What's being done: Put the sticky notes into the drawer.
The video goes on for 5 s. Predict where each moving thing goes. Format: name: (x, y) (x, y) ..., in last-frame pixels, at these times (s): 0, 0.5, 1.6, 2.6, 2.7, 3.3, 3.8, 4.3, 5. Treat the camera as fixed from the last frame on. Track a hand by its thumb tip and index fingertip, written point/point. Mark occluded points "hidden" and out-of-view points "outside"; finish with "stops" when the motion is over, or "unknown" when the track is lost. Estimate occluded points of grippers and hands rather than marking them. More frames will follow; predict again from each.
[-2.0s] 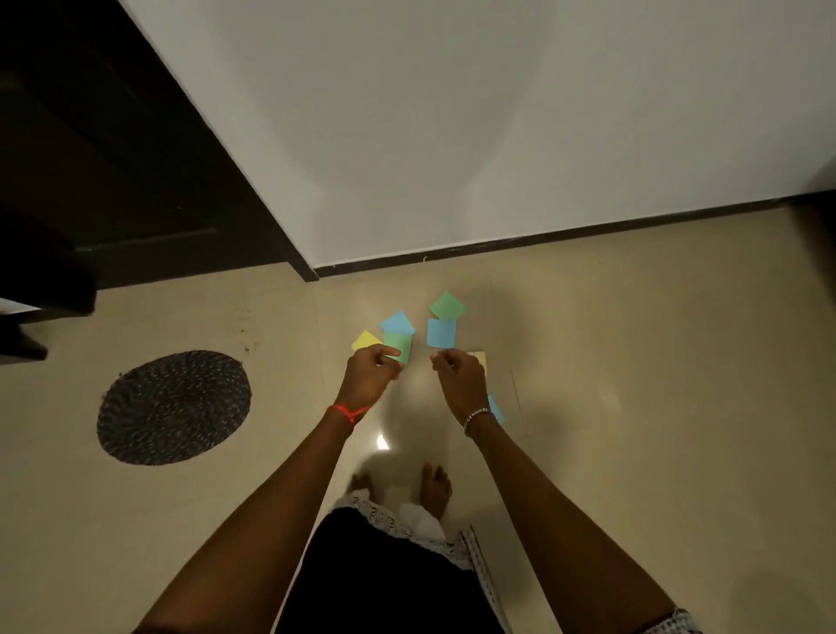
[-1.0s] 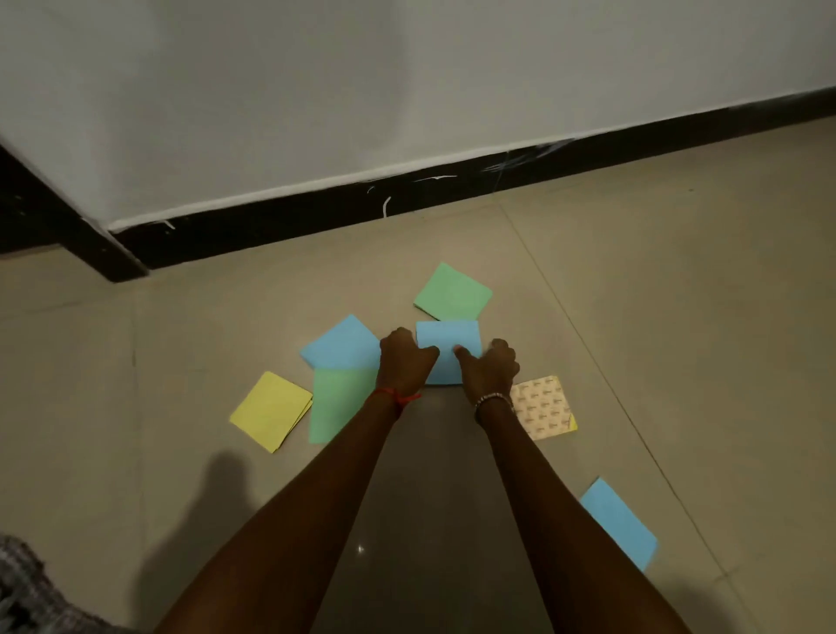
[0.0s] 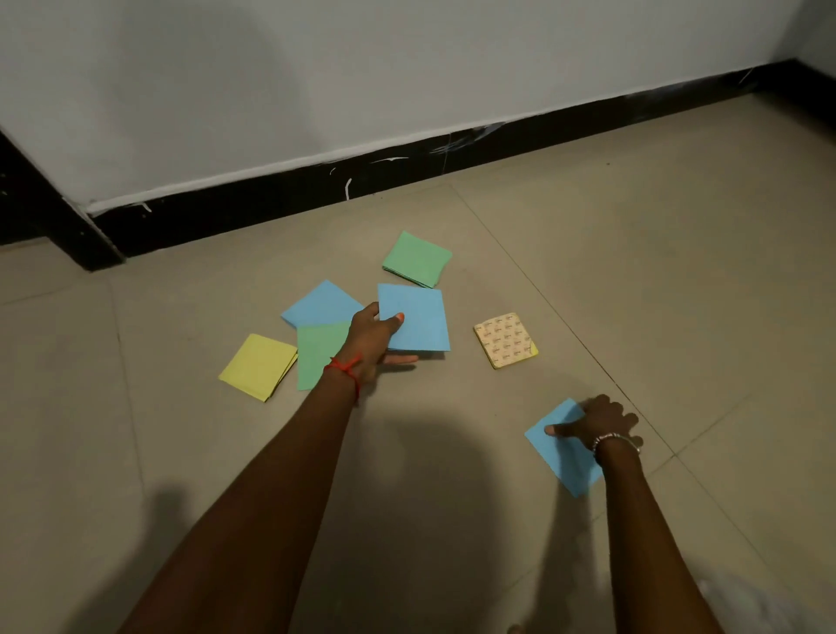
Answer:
blue folded paper note: (413, 318) (405, 334) hidden hidden hidden hidden hidden hidden hidden
blue folded paper note: (571, 446) (482, 337) (266, 334) (318, 348) (315, 349) (306, 362) hidden hidden hidden
blue folded paper note: (323, 307) (323, 307) (326, 306) (303, 310) (296, 316) (284, 330) (293, 292) (308, 287) (282, 303)
green folded paper note: (323, 354) (323, 354) (323, 354) (323, 354) (323, 354) (368, 346) (330, 319) (345, 313) (320, 333)
green folded paper note: (418, 259) (418, 259) (418, 259) (418, 259) (418, 259) (418, 259) (418, 259) (416, 258) (345, 198)
left hand: (405, 316)/(403, 307) (389, 331)/(394, 323) (257, 338)/(246, 326) (286, 305)/(293, 306) (290, 317)/(283, 310) (272, 328)/(267, 323) (314, 311)/(318, 304) (326, 306)/(326, 297) (282, 317)/(302, 317)
right hand: (539, 436)/(586, 417) (504, 326)/(499, 325) (340, 314)/(355, 296) (325, 299)/(332, 303) (335, 299)/(348, 320) (377, 325)/(392, 317) (352, 290)/(367, 301) (409, 284)/(420, 261) (384, 208)/(382, 196)

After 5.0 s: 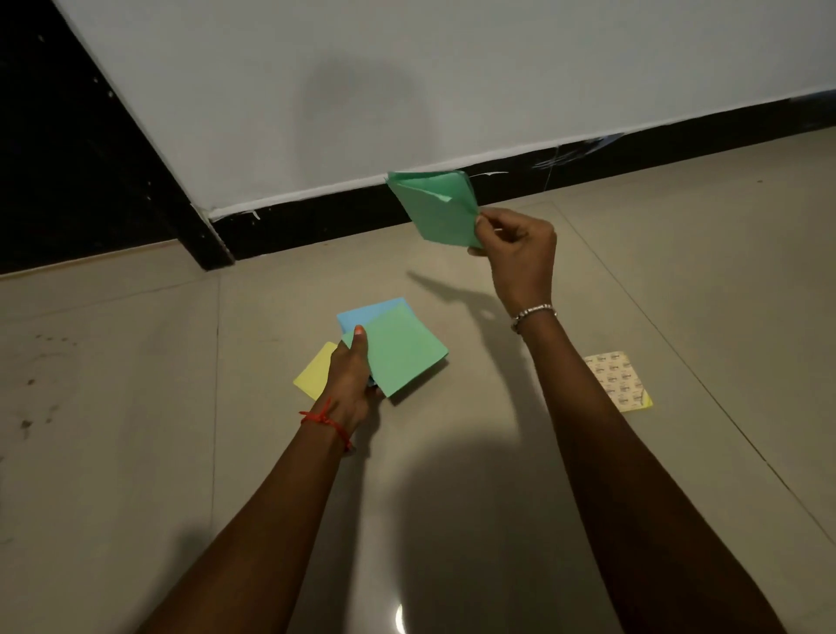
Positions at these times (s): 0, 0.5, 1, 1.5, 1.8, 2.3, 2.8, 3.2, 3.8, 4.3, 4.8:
green folded paper note: (396, 349) (355, 369) (293, 388) (318, 409) (303, 420) (297, 424) (317, 433) (404, 419) (451, 411) (444, 414) hidden
green folded paper note: (436, 208) (340, 323) (270, 353) (294, 372) (279, 390) (287, 392) (302, 394) (387, 371) (421, 361) (414, 364) (414, 361)
yellow sticky notes: (316, 373) (316, 373) (328, 380) (375, 370) (345, 378) (331, 431) (390, 377) (410, 349) (436, 351) (431, 354) (422, 333)
patterned sticky note pad: (618, 382) (618, 382) (618, 382) (618, 382) (618, 382) (618, 382) (618, 382) (618, 382) (592, 379) (531, 336) (436, 354)
left hand: (359, 328)/(379, 330) (341, 314)/(355, 313) (268, 351)/(268, 348) (292, 369)/(286, 367) (277, 388)/(279, 390) (280, 398)/(290, 391) (297, 395)/(304, 383) (387, 338)/(408, 343) (427, 344)/(427, 336) (421, 342)/(420, 335) (430, 341)/(431, 331)
right hand: (478, 219)/(476, 206) (382, 340)/(370, 327) (335, 397)/(350, 332) (400, 375)/(397, 367) (350, 373)/(368, 347) (324, 392)/(335, 386) (397, 353)/(413, 337) (420, 337)/(429, 328) (569, 369)/(618, 363) (539, 326)/(530, 320) (445, 322)/(463, 307)

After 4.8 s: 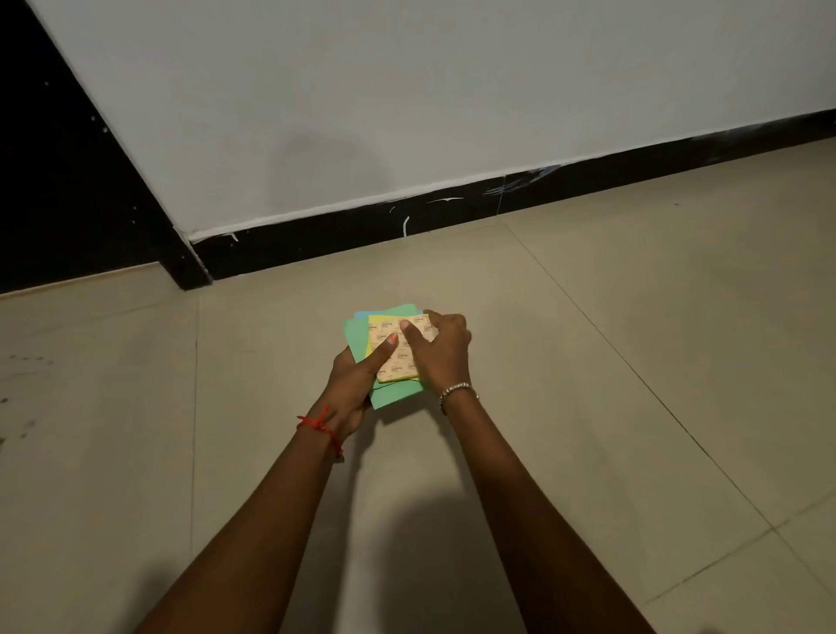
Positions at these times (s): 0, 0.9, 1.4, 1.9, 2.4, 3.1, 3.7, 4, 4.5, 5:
green folded paper note: (381, 354) (419, 280) outside hidden hidden hidden outside outside outside outside
yellow sticky notes: (387, 328) (436, 306) outside hidden hidden hidden outside outside outside outside
patterned sticky note pad: (401, 349) (428, 270) outside hidden hidden hidden outside outside outside outside
left hand: (396, 338)/(397, 331) (428, 267)/(389, 238) outside unknown
right hand: (408, 321)/(425, 310) (441, 259)/(441, 262) outside unknown

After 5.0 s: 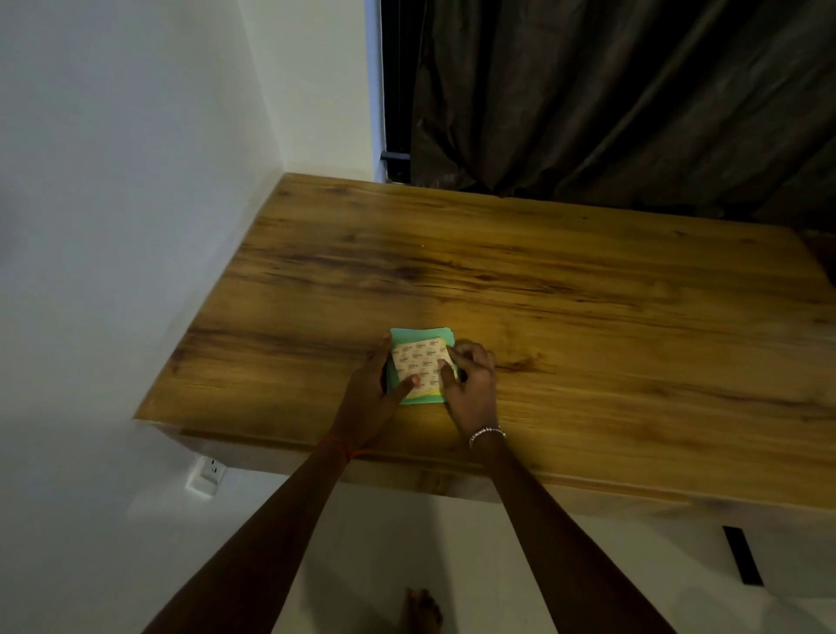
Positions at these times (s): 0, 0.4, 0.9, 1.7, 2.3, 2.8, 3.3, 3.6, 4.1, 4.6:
green folded paper note: (422, 366) (421, 365) (421, 366) (420, 370) (420, 370) (420, 370) (420, 370) (420, 370) (419, 369) (397, 473)
yellow sticky notes: (428, 394) (423, 393) (421, 392) (428, 390) (428, 390) (428, 390) (428, 390) (428, 390) (422, 391) (401, 502)
patterned sticky note pad: (422, 367) (421, 365) (421, 365) (422, 366) (422, 366) (422, 366) (422, 366) (422, 366) (422, 367) (399, 471)
wooden desk drawer: (425, 476) (425, 476) (425, 476) (425, 476) (422, 482) outside outside stops
left hand: (414, 375)/(390, 334) (408, 372)/(386, 330) (407, 378)/(388, 343) (296, 517)/(330, 518) (298, 504)/(339, 485) outside outside (321, 534)/(322, 513) (400, 376)/(398, 372) (370, 485)/(363, 472)
right hand: (441, 366)/(446, 352) (439, 363)/(453, 357) (447, 373)/(466, 359) (467, 518)/(440, 515) (482, 529)/(439, 504) outside outside (407, 501)/(389, 513) (431, 376)/(444, 377) (409, 487)/(423, 485)

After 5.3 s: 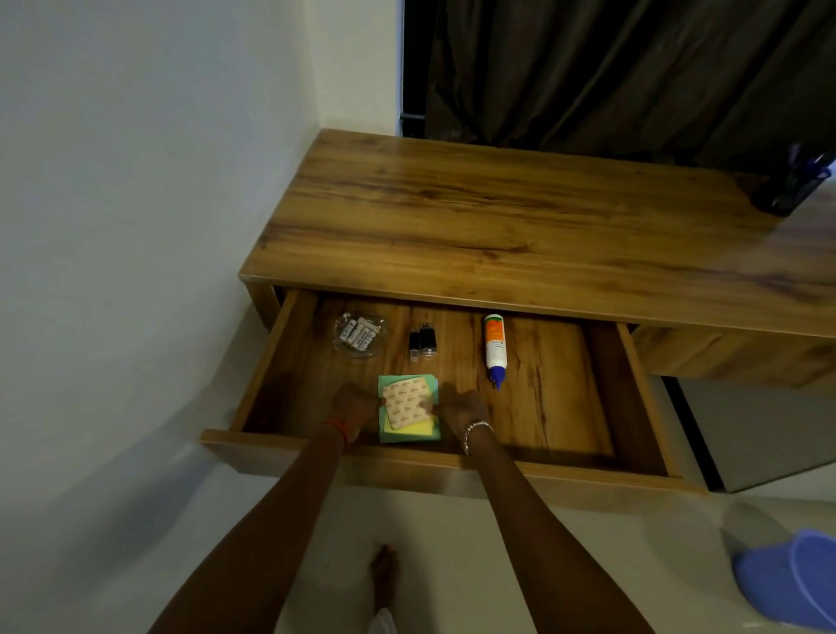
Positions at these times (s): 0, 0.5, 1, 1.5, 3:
wooden desk drawer: (444, 475) (443, 470) (444, 443) (448, 358) (444, 326)
left hand: (384, 401)/(376, 401) (442, 483)/(436, 441) (441, 458)/(430, 409) (416, 373)/(438, 319) (434, 341)/(434, 289)
right hand: (423, 406)/(444, 403) (444, 476)/(454, 433) (448, 485)/(462, 417) (460, 393)/(465, 332) (455, 355)/(466, 306)

